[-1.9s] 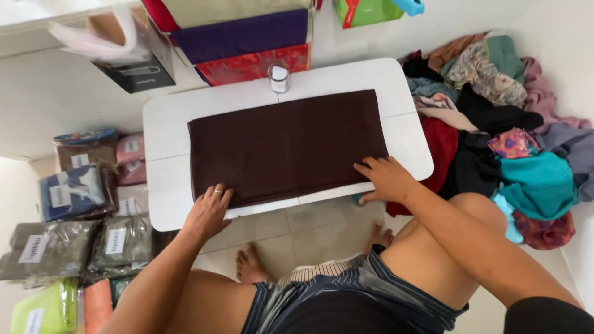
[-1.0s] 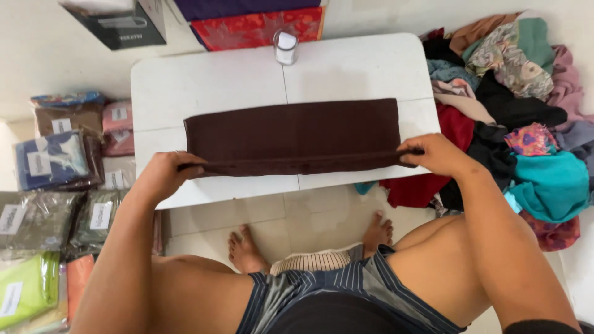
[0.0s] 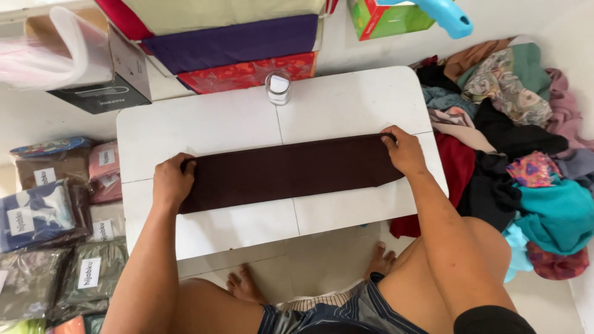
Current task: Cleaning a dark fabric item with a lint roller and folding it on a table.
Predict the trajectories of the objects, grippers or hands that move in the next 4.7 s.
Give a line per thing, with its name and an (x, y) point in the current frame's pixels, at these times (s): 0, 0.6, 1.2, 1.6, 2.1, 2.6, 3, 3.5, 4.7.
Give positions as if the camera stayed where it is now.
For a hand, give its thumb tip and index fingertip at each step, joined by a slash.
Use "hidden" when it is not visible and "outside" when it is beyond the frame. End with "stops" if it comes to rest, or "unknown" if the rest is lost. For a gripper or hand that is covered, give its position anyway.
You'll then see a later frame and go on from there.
blue-handled lint roller: (429, 5) (429, 5) (429, 5) (429, 5) (429, 5) (429, 5) outside (312, 162) (386, 143)
left hand: (191, 166)/(195, 161) (209, 174)/(214, 160) (219, 189)/(189, 156) (212, 183)/(194, 145) (221, 193)/(197, 156) (197, 175)/(187, 160) (200, 175)/(187, 149) (161, 159)/(159, 148) (210, 198)/(201, 159)
right hand: (384, 140)/(380, 135) (359, 148)/(360, 142) (342, 152)/(356, 119) (338, 150)/(354, 114) (349, 161)/(368, 132) outside (444, 36)/outside (343, 164)/(329, 151) (403, 141)/(400, 131)

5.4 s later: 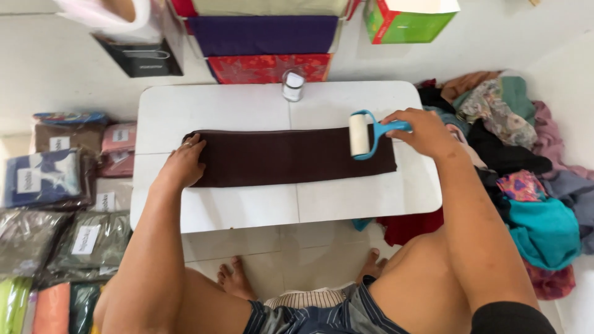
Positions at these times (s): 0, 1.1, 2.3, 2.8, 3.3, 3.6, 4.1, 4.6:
blue-handled lint roller: (370, 134) (235, 148) (363, 148) (358, 145) (258, 162) (188, 170) (227, 164) (398, 147)
left hand: (201, 166)/(203, 143) (182, 159)/(193, 133) (207, 175)/(202, 147) (200, 163)/(202, 146) (185, 158)/(194, 141) (178, 156)/(187, 132) (190, 161)/(188, 132) (192, 161)/(195, 137)
right hand: (389, 135)/(386, 124) (249, 143)/(245, 135) (385, 154)/(378, 139) (381, 148)/(371, 135) (278, 164)/(269, 154) (211, 170)/(198, 161) (253, 167)/(242, 154) (426, 152)/(416, 139)

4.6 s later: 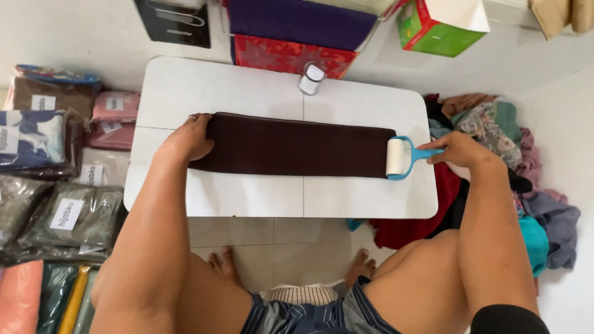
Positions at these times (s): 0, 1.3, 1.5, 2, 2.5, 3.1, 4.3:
blue-handled lint roller: (407, 156) (400, 146) (359, 144) (231, 133) (221, 146) (396, 171) (238, 154)
left hand: (201, 143)/(206, 118) (207, 138)/(210, 122) (200, 127)/(207, 112) (188, 117)/(196, 101) (189, 118)/(194, 105) (215, 148)/(217, 134) (211, 137)/(219, 131)
right hand: (432, 164)/(423, 151) (419, 149)/(410, 138) (380, 147)/(371, 135) (252, 135)/(241, 124) (242, 148)/(233, 136) (421, 180)/(412, 165) (262, 160)/(251, 146)

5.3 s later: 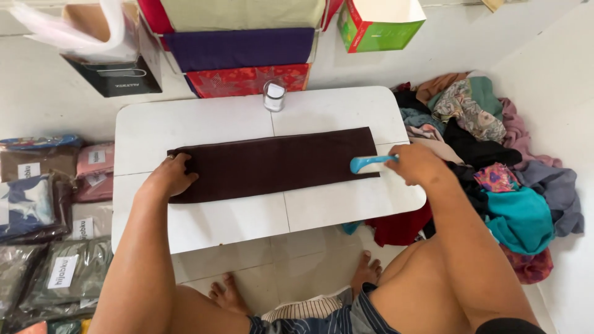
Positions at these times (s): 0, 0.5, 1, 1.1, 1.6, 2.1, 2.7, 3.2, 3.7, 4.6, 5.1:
blue-handled lint roller: (369, 163) (365, 153) (341, 167) (341, 149) (346, 176) (343, 168) (311, 148) (305, 137) (304, 176) (269, 185) (237, 149)
right hand: (392, 166)/(392, 160) (384, 152)/(385, 148) (358, 168)/(360, 167) (351, 157)/(357, 153) (363, 183)/(365, 177) (354, 175)/(357, 167) (316, 161)/(321, 151) (309, 152)/(315, 139) (312, 194)/(317, 178) (274, 205)/(281, 188) (236, 166)/(247, 152)

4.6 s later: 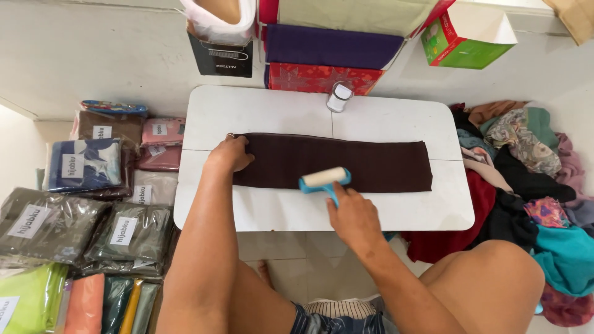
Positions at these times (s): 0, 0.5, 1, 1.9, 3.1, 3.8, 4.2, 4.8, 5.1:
dark brown fabric: (331, 164) (331, 164) (331, 164) (331, 164) (331, 164) (331, 164) (331, 164) (337, 173) (352, 156)
blue-handled lint roller: (327, 184) (299, 144) (281, 167) (255, 162) (537, 49) (511, 50) stops
left hand: (250, 159)/(244, 144) (247, 156)/(242, 142) (244, 153)/(241, 142) (227, 152)/(233, 140) (222, 152)/(231, 147) (235, 151)/(244, 138) (249, 163)/(255, 142) (244, 160)/(245, 151) (234, 147)/(240, 137)
right hand: (331, 204)/(336, 188) (297, 161)/(307, 149) (282, 184)/(290, 172) (255, 182)/(265, 165) (509, 91)/(544, 67) (521, 51)/(575, 17) (395, 160)/(396, 147) (425, 168)/(425, 160) (452, 154)/(453, 146)

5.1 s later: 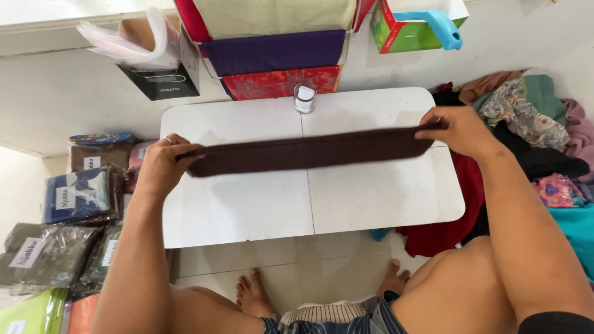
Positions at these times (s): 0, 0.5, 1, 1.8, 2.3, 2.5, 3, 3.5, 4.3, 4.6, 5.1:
dark brown fabric: (308, 152) (307, 174) (301, 184) stops
blue-handled lint roller: (430, 19) (430, 19) (430, 19) (430, 19) (441, 38) (404, 168) (403, 188) (399, 192) (404, 166) (347, 174) (373, 173)
left hand: (196, 156)/(200, 146) (209, 206)/(221, 195) (221, 198)/(234, 173) (249, 173)/(254, 154) (311, 194)/(324, 170) (315, 199)/(321, 172) (314, 199)/(320, 174) (315, 201)/(319, 172) (292, 201)/(288, 169) (293, 201)/(289, 168) (266, 200)/(264, 167)
right hand: (422, 138)/(423, 129) (414, 185)/(407, 181) (373, 178)/(370, 147) (398, 62)/(428, 38) (454, 83)/(460, 45) (415, 182)/(417, 171) (418, 201)/(419, 187) (417, 200)/(417, 186) (432, 168)/(415, 157) (373, 180)/(359, 168) (399, 181)/(388, 167)

